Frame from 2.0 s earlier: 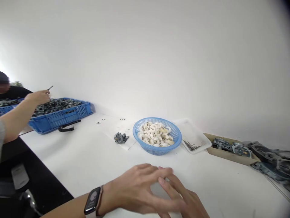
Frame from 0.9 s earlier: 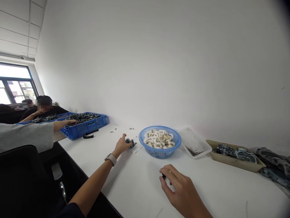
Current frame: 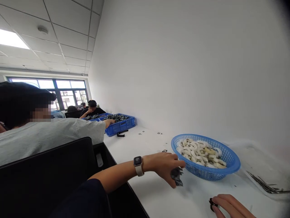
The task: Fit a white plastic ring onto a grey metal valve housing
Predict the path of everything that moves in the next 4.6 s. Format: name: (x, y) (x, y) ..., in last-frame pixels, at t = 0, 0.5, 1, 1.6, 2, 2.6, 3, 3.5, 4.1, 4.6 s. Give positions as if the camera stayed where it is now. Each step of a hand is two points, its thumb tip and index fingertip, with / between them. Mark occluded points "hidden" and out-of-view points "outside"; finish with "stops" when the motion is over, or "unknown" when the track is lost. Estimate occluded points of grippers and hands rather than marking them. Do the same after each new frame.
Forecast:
grey metal valve housing: (177, 176) (194, 190) (187, 185) (182, 183) (181, 182) (174, 176) (175, 176) (176, 176) (182, 181) (182, 181)
white plastic ring: hidden hidden hidden hidden (200, 151) (186, 183) (185, 186) (191, 191) (194, 195) (192, 194)
left hand: (176, 189)/(183, 169) (197, 211)/(204, 186) (200, 217)/(199, 191) outside/(193, 187) (196, 213)/(192, 188) (184, 200)/(183, 186) (184, 196)/(186, 186) (182, 187)/(185, 180) (197, 213)/(190, 189) (192, 208)/(198, 192)

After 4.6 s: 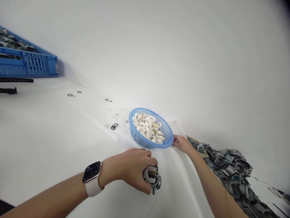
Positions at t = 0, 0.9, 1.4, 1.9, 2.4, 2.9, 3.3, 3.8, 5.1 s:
thin metal pin: hidden (176, 139) (160, 168) (160, 169) (158, 169) (158, 170) (158, 169) (157, 174) (157, 175)
left hand: (150, 192)/(155, 170) (150, 183)/(151, 170) (150, 179)/(153, 172) (152, 178)/(155, 173) stops
right hand: (170, 142)/(171, 140) (176, 139)/(175, 139) (164, 168)/(162, 167) (162, 168)/(160, 169) (161, 166)/(158, 167) (160, 166)/(158, 166) (160, 163)/(155, 166) (158, 181)/(155, 169) (158, 182)/(157, 173)

